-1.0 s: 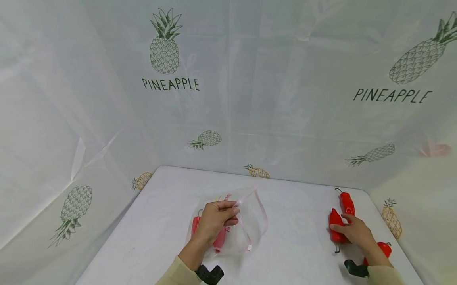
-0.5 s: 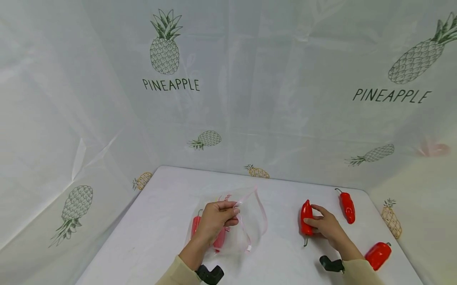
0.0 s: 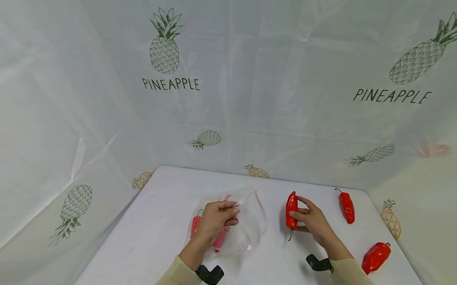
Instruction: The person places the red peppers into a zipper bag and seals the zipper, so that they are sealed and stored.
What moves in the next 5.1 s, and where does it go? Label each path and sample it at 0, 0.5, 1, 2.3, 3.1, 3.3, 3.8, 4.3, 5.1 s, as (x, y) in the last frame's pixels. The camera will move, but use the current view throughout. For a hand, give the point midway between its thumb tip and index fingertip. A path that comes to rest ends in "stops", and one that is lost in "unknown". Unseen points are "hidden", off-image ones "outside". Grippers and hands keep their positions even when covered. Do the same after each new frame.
pointed red pepper: (291, 211) (285, 206) (280, 200) (248, 216) (238, 226) (230, 228) stops
right hand: (297, 208) (289, 202) (285, 195) (249, 214) (250, 212) (250, 212) (253, 210) (256, 208) (269, 206)

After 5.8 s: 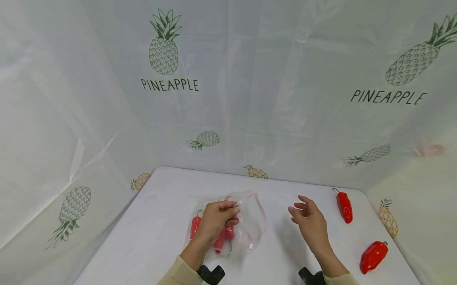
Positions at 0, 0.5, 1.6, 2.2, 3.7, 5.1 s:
plump red pepper: (373, 256) (373, 256) (374, 256) (357, 246) (294, 214) (272, 218)
right hand: (298, 204) (325, 212) (392, 246) (369, 243) (301, 208) (273, 208)

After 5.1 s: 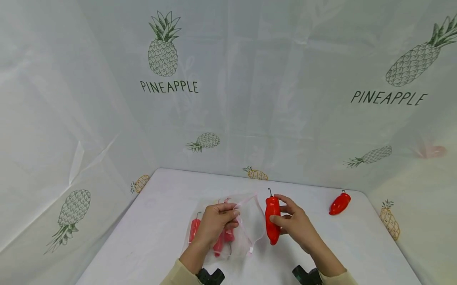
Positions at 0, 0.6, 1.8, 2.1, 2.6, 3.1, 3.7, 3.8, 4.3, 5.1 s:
plump red pepper: (272, 220) (265, 233) (252, 223) (252, 222) (251, 223) (241, 234) stops
right hand: (274, 210) (263, 222) (253, 214) (252, 215) (251, 217) (249, 218) (255, 212) (256, 210) (271, 201) (312, 191)

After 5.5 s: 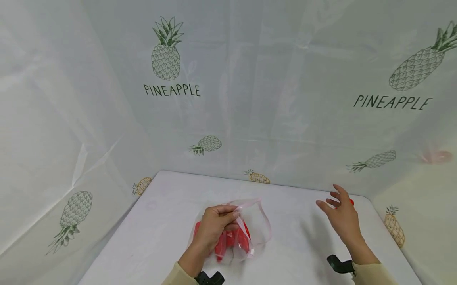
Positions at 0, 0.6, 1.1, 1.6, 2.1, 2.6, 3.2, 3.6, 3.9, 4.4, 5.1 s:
long red pepper: (348, 206) (348, 206) (342, 208) (341, 208) (331, 211) (323, 213) (303, 218) (295, 213) (292, 211) (288, 212) (280, 225)
right hand: (331, 195) (352, 199) (359, 206) (357, 206) (343, 207) (332, 208) (307, 209) (299, 205) (297, 203) (294, 202) (283, 211)

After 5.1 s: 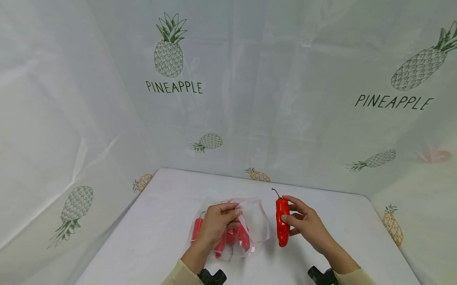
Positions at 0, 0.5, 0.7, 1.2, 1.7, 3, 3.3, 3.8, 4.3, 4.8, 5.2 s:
clear zipper bag with pink seal: (229, 228) (227, 228) (227, 228) (228, 231) (228, 230) (232, 230) (232, 231) (231, 232) (231, 235) (231, 234) (246, 215)
plump red pepper: (243, 235) (243, 236) (243, 237) (245, 243) (243, 242) (240, 242) (240, 244) (241, 245) hidden hidden hidden
long red pepper: (283, 222) (272, 238) (268, 236) (261, 228) (255, 225) (250, 231) (249, 233) (249, 236) (251, 239) (251, 239) (261, 226)
left hand: (242, 210) (242, 210) (245, 212) (252, 220) (246, 212) (244, 213) (246, 216) (250, 222) (255, 245) outside (247, 251)
right hand: (284, 209) (268, 224) (265, 223) (262, 216) (256, 217) (266, 205) (261, 204) (264, 206) (268, 201) (268, 197) (291, 201)

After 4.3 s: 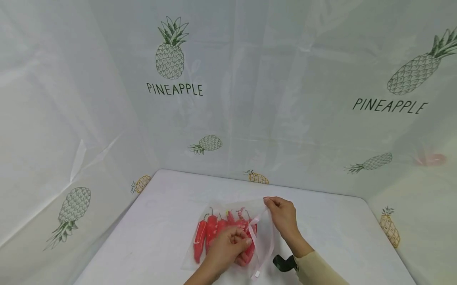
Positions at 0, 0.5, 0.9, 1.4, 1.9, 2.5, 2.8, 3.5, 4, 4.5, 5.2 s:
clear zipper bag with pink seal: (231, 236) (230, 236) (245, 217) (252, 211) (244, 212) (245, 208) (245, 207) (249, 209) stops
long red pepper: (250, 241) (250, 240) (260, 228) (251, 223) (245, 225) (246, 217) (246, 217) (250, 219) stops
left hand: (254, 246) outside (246, 253) (225, 216) (214, 215) (211, 225) (210, 228) (216, 229) stops
right hand: (267, 202) (267, 198) (289, 203) (300, 233) (279, 248) (282, 232) (282, 232) (283, 231) (242, 230) (218, 229) (220, 230)

